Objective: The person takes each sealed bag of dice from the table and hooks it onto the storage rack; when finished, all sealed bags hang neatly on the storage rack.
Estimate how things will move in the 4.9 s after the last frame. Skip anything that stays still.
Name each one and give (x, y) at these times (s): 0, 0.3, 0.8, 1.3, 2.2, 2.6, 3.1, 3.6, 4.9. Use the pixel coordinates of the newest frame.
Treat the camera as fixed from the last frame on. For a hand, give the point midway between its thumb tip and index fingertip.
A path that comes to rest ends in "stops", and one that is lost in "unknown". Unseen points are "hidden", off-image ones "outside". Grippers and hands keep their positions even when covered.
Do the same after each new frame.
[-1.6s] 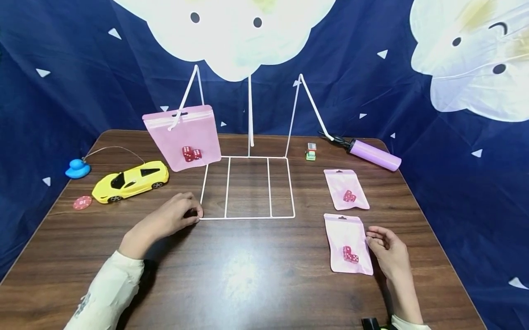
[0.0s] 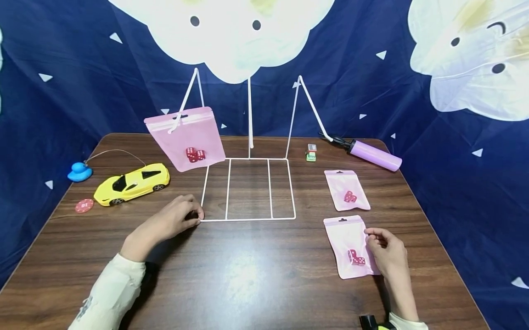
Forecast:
pink sealed bag of red dice: (351, 247) (352, 246) (354, 239) (373, 224) (389, 199) (389, 194) (386, 188) (380, 184) (371, 180)
right hand: (363, 237) (366, 236) (369, 229) (391, 219) (413, 203) (413, 198) (408, 193) (402, 190) (394, 185)

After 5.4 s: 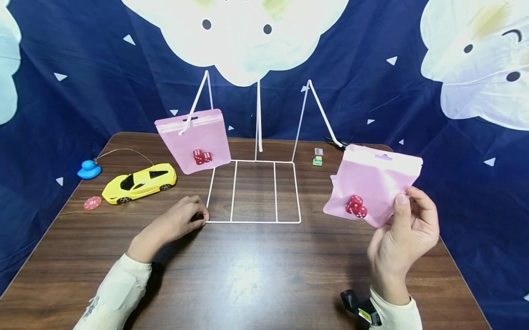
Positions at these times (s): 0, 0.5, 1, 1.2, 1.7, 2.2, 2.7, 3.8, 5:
pink sealed bag of red dice: (373, 185) (356, 186) (335, 182) (328, 182) (315, 182) (297, 180) (284, 181) (262, 181) (258, 156)
right hand: (397, 190) (379, 189) (359, 183) (353, 183) (339, 180) (321, 178) (308, 178) (288, 177) (299, 172)

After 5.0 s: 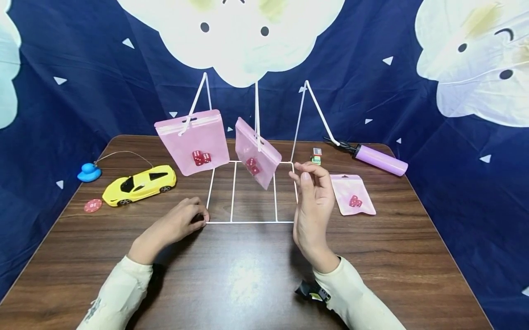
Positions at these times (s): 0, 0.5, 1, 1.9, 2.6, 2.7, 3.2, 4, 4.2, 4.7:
right hand: (297, 170) (295, 171) (300, 167) (309, 168) (323, 176) (327, 177) (335, 181) (352, 184) (359, 184) (376, 190)

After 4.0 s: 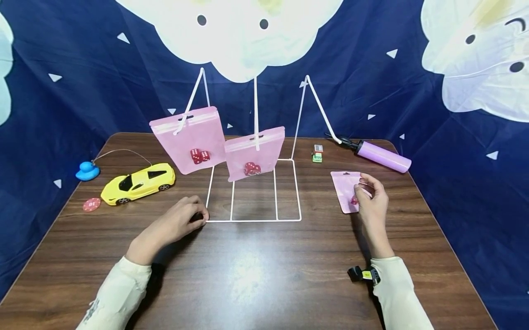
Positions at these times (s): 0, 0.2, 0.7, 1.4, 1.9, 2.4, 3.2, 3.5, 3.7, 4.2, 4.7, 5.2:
pink sealed bag of red dice: (350, 192) (350, 192) (350, 192) (350, 192) (355, 192) (355, 192) (355, 193) (361, 186) (369, 180) (377, 172) (387, 170) (389, 171)
right hand: (354, 181) (361, 182) (378, 187) (375, 195) (371, 197) (369, 199) (370, 195) (376, 187) (384, 184) (396, 181) (408, 181) (409, 180)

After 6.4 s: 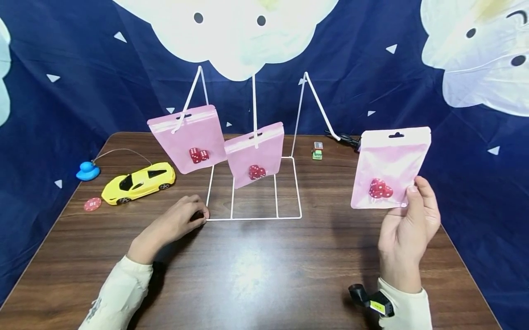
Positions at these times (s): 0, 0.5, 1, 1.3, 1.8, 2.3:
pink sealed bag of red dice: (390, 169) (368, 170) (342, 173) (339, 173) (331, 172) (327, 153)
right hand: (404, 179) (385, 180) (364, 183) (359, 183) (354, 183) (359, 185)

